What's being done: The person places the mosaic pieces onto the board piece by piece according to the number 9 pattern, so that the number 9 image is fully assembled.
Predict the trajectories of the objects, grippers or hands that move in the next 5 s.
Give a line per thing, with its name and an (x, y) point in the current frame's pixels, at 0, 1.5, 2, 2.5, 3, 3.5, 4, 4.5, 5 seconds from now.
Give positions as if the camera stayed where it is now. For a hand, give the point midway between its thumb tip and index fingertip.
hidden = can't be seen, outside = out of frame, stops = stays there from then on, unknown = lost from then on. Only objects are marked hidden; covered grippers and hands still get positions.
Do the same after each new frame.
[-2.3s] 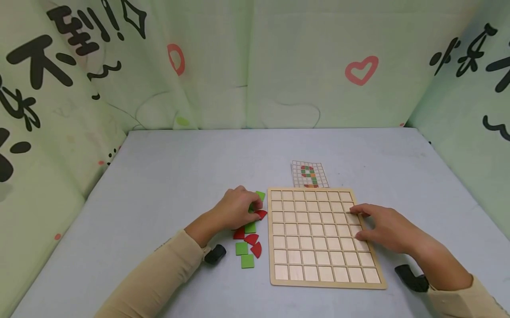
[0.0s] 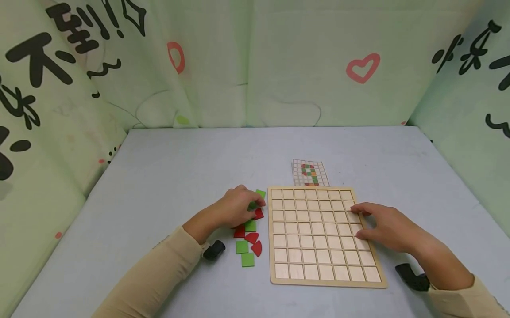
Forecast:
red quarter-circle tile: (258, 214) (260, 211) (260, 211) (261, 211) (260, 210) (267, 205) (280, 203) (294, 203) (301, 203)
left hand: (267, 210) (268, 210) (269, 210) (269, 210) (270, 208) (276, 204) (287, 200) (300, 200) (307, 201)

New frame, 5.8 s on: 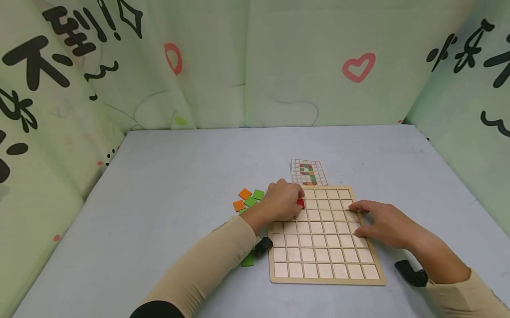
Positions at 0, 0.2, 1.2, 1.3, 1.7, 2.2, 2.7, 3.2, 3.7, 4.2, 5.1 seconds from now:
left hand: (307, 200) (308, 200) (309, 200) (309, 201) (309, 202) (306, 200) (305, 201) (299, 201) (288, 201) (270, 202) (253, 212)

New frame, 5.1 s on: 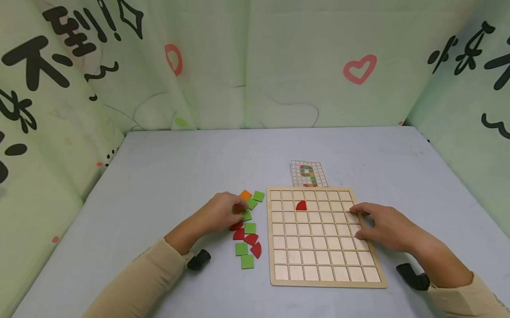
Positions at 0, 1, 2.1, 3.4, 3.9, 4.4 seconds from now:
green square tile: (247, 215) (247, 215) (248, 215) (252, 213) (262, 212) (276, 214)
left hand: (253, 213) (255, 214) (255, 213) (260, 212) (269, 211) (283, 213)

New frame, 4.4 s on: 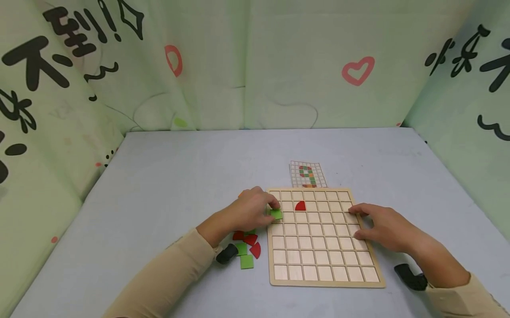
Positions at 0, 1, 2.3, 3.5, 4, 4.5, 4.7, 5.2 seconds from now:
green square tile: (276, 215) (292, 215) (299, 216) stops
left hand: (282, 213) (296, 214) (305, 215) stops

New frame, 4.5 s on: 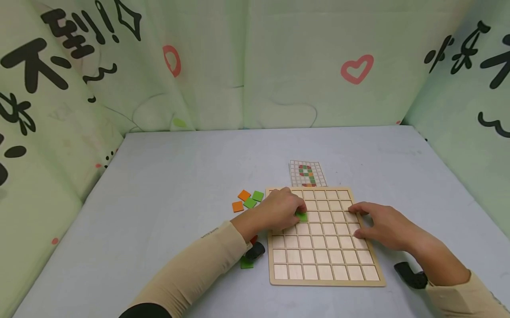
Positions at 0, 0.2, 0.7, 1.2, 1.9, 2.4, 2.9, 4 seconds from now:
left hand: (307, 216) (307, 216) (307, 215) (304, 212) (288, 207) (271, 202) (255, 201) (243, 222)

